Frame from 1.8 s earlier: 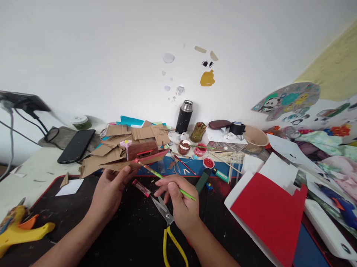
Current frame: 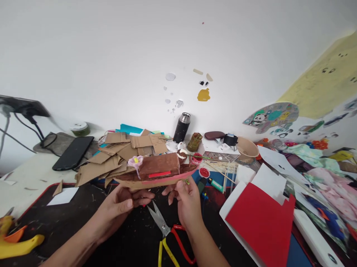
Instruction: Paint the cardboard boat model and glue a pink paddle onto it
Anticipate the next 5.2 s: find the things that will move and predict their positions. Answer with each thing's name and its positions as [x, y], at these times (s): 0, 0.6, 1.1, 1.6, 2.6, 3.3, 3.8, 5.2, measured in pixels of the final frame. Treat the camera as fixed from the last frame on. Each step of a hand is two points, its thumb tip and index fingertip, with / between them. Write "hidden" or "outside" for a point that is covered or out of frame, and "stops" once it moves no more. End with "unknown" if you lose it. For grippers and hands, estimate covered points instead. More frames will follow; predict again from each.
cardboard boat model: [157, 172] [159, 187] [151, 201] [146, 199] [127, 157] [133, 155] [135, 158] [137, 158]
green paintbrush: hidden hidden hidden hidden [166, 188] [158, 181] [167, 178] [160, 185]
left hand: [134, 200]/[145, 183] [126, 177]/[129, 166] [123, 201]/[131, 181] [126, 194]/[125, 191] [113, 154]/[111, 154] [120, 152]/[119, 155] [123, 154]/[122, 156] [129, 156]/[127, 155]
right hand: [178, 180]/[174, 179] [185, 179]/[176, 186] [179, 183]/[172, 191] [176, 183]/[168, 189] [176, 180]/[161, 185] [178, 166]/[167, 180] [181, 175]/[167, 179] [167, 186]/[154, 187]

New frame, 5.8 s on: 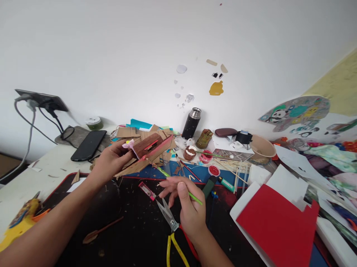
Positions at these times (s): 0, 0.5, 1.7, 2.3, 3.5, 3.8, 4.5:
green paintbrush: [173, 180] [169, 182] [170, 182] [167, 186] [162, 191] [167, 187] [165, 188]
right hand: [181, 181]/[167, 180] [177, 185]/[162, 185] [178, 185]/[165, 184] [174, 189]/[159, 189] [167, 194]/[152, 196] [174, 190]/[158, 190] [172, 191]/[157, 191]

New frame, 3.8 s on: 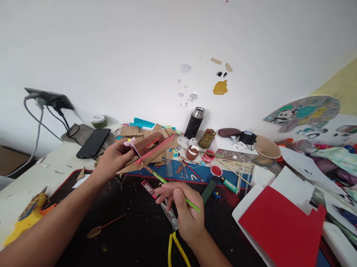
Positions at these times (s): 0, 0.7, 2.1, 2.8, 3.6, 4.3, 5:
green paintbrush: [169, 185] [168, 187] [166, 190] [171, 184] [164, 191] [159, 195] [166, 188]
right hand: [176, 189]/[161, 189] [174, 190]/[159, 190] [170, 194]/[155, 193] [177, 187]/[163, 186] [168, 195]/[153, 193] [162, 200]/[146, 200] [172, 191]/[157, 190]

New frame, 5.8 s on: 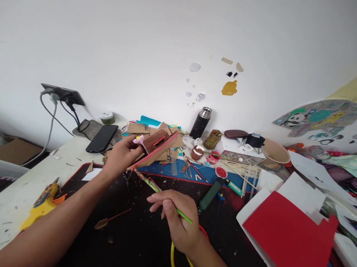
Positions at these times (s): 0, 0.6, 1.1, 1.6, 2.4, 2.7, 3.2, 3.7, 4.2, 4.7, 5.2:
green paintbrush: [162, 195] [166, 193] [159, 197] [158, 198] [169, 190] [159, 197] [161, 198] [167, 193] [174, 188] [168, 193] [173, 189]
right hand: [164, 201]/[149, 200] [169, 198]/[156, 195] [162, 204]/[145, 204] [160, 205]/[144, 204] [173, 195]/[158, 191] [161, 203]/[145, 203] [164, 205]/[147, 203] [171, 197]/[156, 195] [180, 192]/[166, 189] [172, 198]/[157, 196] [178, 193]/[164, 190]

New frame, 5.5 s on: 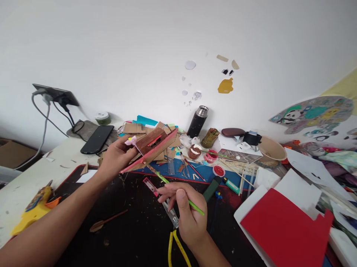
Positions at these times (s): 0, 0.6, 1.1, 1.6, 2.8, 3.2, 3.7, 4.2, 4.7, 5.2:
green paintbrush: [173, 187] [181, 180] [189, 177] [180, 182] [168, 191] [166, 193] [161, 197] [150, 204] [158, 200] [155, 202]
right hand: [180, 188]/[164, 188] [189, 181]/[175, 180] [196, 178]/[182, 176] [187, 184]/[173, 183] [173, 195]/[158, 193] [169, 198]/[152, 198] [164, 200]/[147, 201] [153, 210]/[135, 212] [162, 206]/[144, 207] [160, 208]/[141, 208]

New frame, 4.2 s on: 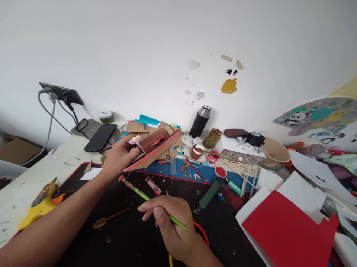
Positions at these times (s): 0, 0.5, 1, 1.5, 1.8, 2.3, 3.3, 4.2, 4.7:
green paintbrush: [153, 202] [160, 199] [158, 200] [158, 199] [160, 198] [164, 195] [174, 188] [185, 181] [191, 179]
right hand: [155, 209]/[138, 210] [165, 205]/[146, 206] [162, 207]/[143, 206] [162, 206]/[143, 205] [163, 203]/[146, 204] [168, 199]/[153, 198] [181, 190]/[164, 189] [194, 182]/[179, 180] [199, 180]/[184, 178]

